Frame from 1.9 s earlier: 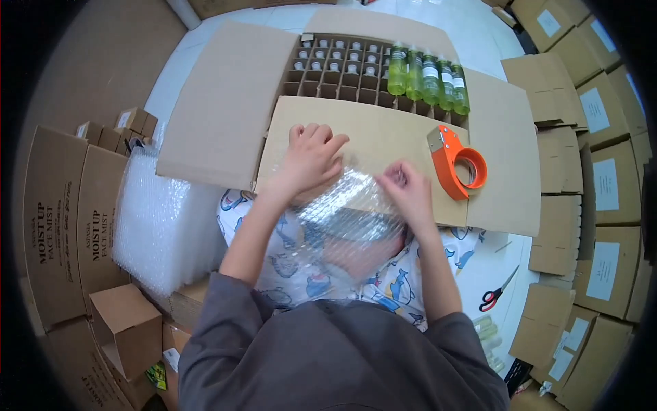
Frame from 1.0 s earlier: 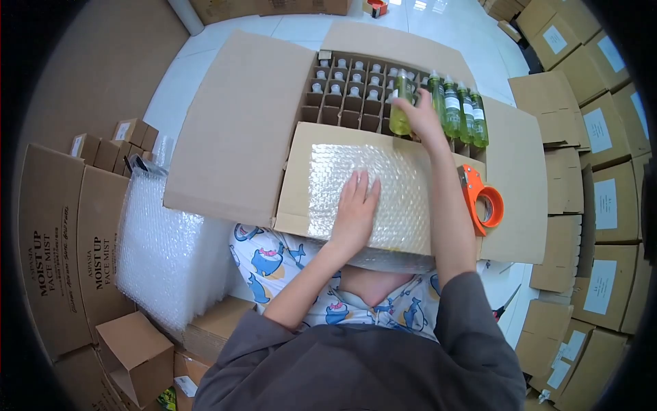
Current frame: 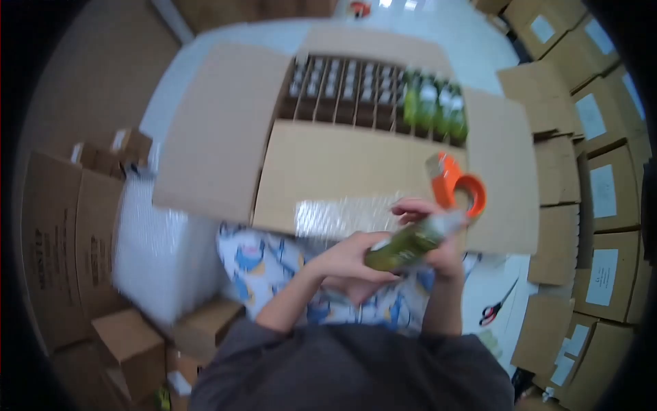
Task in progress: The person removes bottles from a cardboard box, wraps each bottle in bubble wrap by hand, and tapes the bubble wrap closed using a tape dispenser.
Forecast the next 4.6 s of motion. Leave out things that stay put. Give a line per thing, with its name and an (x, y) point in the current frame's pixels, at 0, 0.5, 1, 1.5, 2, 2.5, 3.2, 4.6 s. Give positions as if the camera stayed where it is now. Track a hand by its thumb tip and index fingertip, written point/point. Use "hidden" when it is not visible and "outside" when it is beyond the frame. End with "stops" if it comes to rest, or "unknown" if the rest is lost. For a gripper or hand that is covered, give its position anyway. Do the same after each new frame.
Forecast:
green spray bottle: (414, 242) (428, 279) (342, 223) (341, 206) (338, 210) (338, 210) (343, 209) (337, 181)
bubble wrap sheet: (354, 221) (354, 221) (355, 238) (338, 229) (335, 226) (329, 225) (348, 234) (348, 214)
left hand: (388, 280)/(396, 247) (400, 300)/(411, 255) (338, 241)/(330, 195) (372, 273)/(371, 244) (370, 268)/(371, 245) unknown
right hand: (410, 238)/(402, 210) (435, 277)/(422, 266) (356, 240)/(350, 208) (361, 219)/(355, 193) (359, 221)/(351, 195) (359, 221)/(351, 194) (359, 216)/(358, 192) (351, 191)/(343, 174)

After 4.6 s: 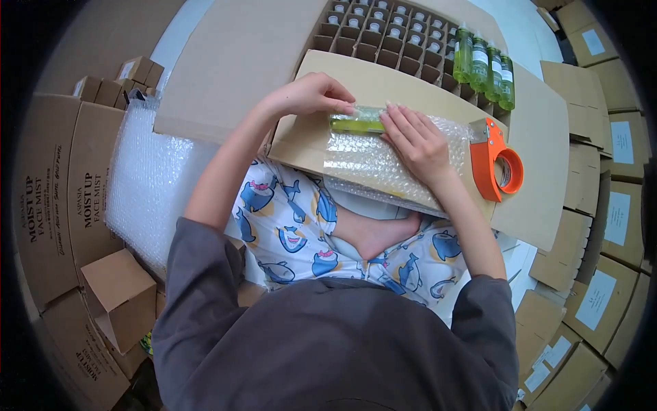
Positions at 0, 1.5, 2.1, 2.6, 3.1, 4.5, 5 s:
green spray bottle: (376, 121) (380, 132) (379, 137) (381, 136) (376, 141) (364, 136) (366, 152)
bubble wrap sheet: (388, 159) (390, 179) (391, 183) (389, 176) (389, 167) (379, 148) (387, 153)
left hand: (352, 112)/(349, 103) (334, 140)/(361, 122) (328, 146)/(363, 132) (357, 147)/(374, 125) (349, 130)/(347, 103) (383, 216)/(375, 175) (382, 217)/(376, 181)
right hand: (389, 136)/(385, 114) (411, 148)/(398, 131) (419, 160)/(394, 147) (404, 158)/(395, 134) (391, 151)/(386, 131) (376, 152)/(364, 130) (378, 173)/(363, 149)

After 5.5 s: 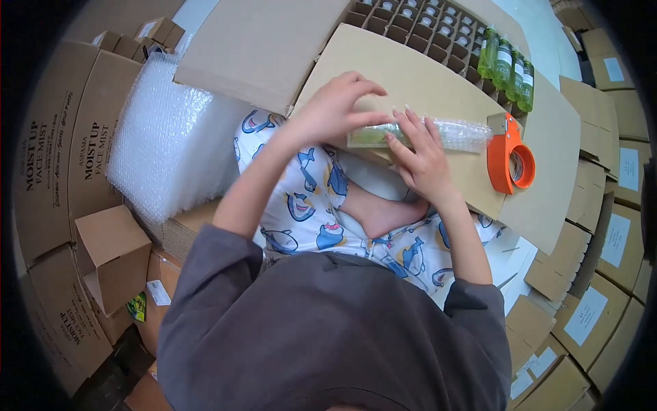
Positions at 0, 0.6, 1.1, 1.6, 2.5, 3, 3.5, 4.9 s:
green spray bottle: (393, 134) (425, 124) (403, 144) (412, 142) (413, 138) (408, 145) (405, 153) (415, 196)
bubble wrap sheet: (416, 134) (451, 113) (432, 171) (459, 182) (464, 173) (457, 165) (452, 168) (426, 221)
left hand: (383, 118)/(380, 94) (397, 167)/(412, 137) (404, 147)/(411, 104) (410, 140)/(417, 107) (408, 138)/(415, 109) (406, 160)/(413, 119) (407, 169)/(416, 128) (418, 178)/(443, 189)
right hand: (400, 155)/(389, 137) (412, 160)/(408, 146) (541, 271)/(550, 253) (523, 237)/(541, 236) (528, 209)/(541, 211) (520, 216)/(534, 184) (512, 199)/(522, 180) (434, 215)/(415, 191)

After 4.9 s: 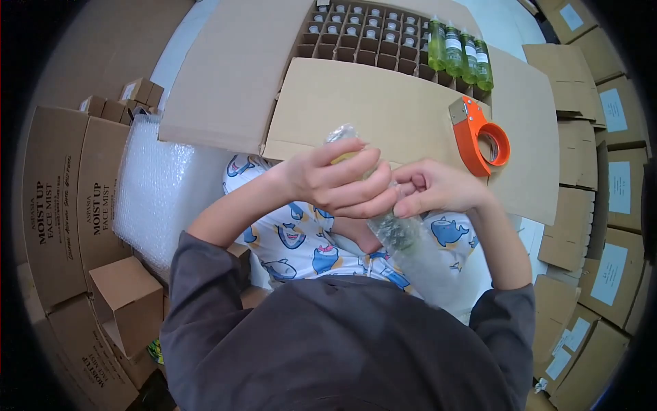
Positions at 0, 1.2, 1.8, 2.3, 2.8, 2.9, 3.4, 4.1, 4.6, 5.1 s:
green spray bottle: (376, 200) (386, 146) (376, 134) (401, 135) (415, 139) (412, 137) (407, 141) (400, 184) (385, 176) (384, 165)
bubble wrap sheet: (392, 221) (381, 173) (372, 160) (394, 155) (408, 157) (408, 151) (399, 163) (391, 201) (376, 196) (386, 181)
orange tape dispenser: (478, 138) (477, 125) (491, 136) (465, 166) (466, 162) (466, 163) (458, 159) (455, 201) (471, 201) (480, 113)
left hand: (374, 183)/(395, 186) (387, 172)/(398, 154) (384, 154)/(385, 143) (409, 172)/(398, 139) (417, 183)/(405, 140) (414, 178)/(397, 133) (417, 183)/(406, 142) (406, 154)/(433, 168) (386, 156)/(412, 167) (367, 136)/(409, 137)
right hand: (397, 213)/(381, 196) (466, 120)/(482, 134) (492, 153)/(493, 134) (464, 182)/(479, 156) (461, 170)/(481, 156) (458, 167)/(481, 156) (456, 147)/(470, 149) (468, 202)/(476, 197) (476, 198)/(489, 196) (469, 112)/(489, 123)

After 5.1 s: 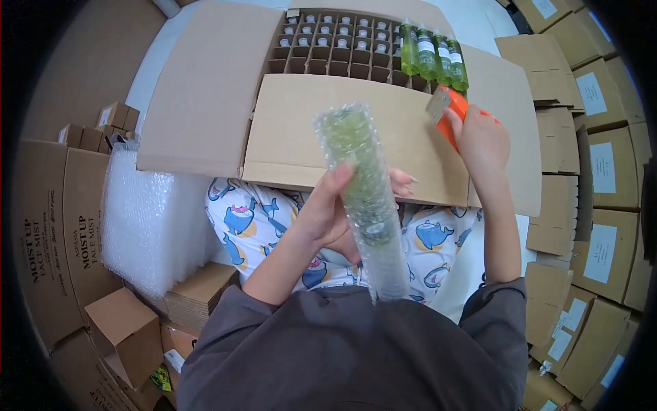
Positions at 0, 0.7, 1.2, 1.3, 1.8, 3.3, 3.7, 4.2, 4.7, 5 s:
green spray bottle: (363, 185) (369, 185) (451, 198) (465, 217) hidden hidden hidden hidden hidden hidden
bubble wrap sheet: (366, 200) (369, 202) (451, 198) (465, 217) hidden hidden hidden hidden hidden hidden
bubble wrap sheet: hidden hidden hidden hidden hidden (124, 278) (136, 216) (132, 197) (125, 214) (298, 242)
left hand: (344, 161)/(387, 152) (341, 155)/(376, 144) (452, 238)/(427, 160) (470, 250)/(435, 177) (490, 295)/(495, 235) (133, 295)/(116, 281) (129, 194)/(124, 181) (113, 158)/(115, 156) (148, 249)/(151, 229) (289, 145)/(317, 135)
right hand: (445, 117)/(467, 126) (388, 182)/(421, 126) (391, 168)/(376, 149) (384, 181)/(378, 161) (493, 198)/(503, 183) (501, 243)/(517, 232) (472, 202)/(479, 188) (439, 167)/(443, 156) (335, 202)/(343, 138) (375, 175)/(326, 146)

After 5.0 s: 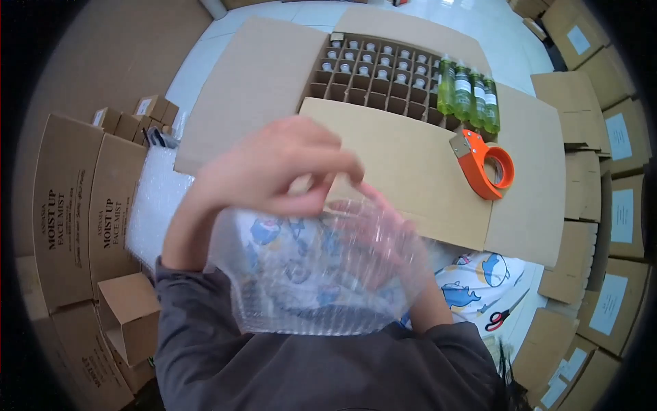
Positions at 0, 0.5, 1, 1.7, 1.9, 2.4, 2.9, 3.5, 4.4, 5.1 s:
bubble wrap sheet: (318, 269) (373, 185) (380, 186) (384, 198) (385, 193) (390, 180) (404, 148) (382, 178) (393, 182) (390, 188)
left hand: (322, 186)/(349, 180) (350, 130)/(361, 123) (385, 209)/(387, 178) (386, 197)/(385, 166) (388, 198)/(389, 166) (397, 197)/(394, 167) unknown
right hand: (397, 218)/(357, 180) (427, 168)/(439, 155) (435, 170)/(451, 158) (437, 169)/(448, 157) (440, 167)/(450, 157) (447, 165)/(458, 156) (461, 154)/(471, 146) (457, 153)/(459, 145) (457, 160)/(462, 149) (449, 72)/(452, 59)

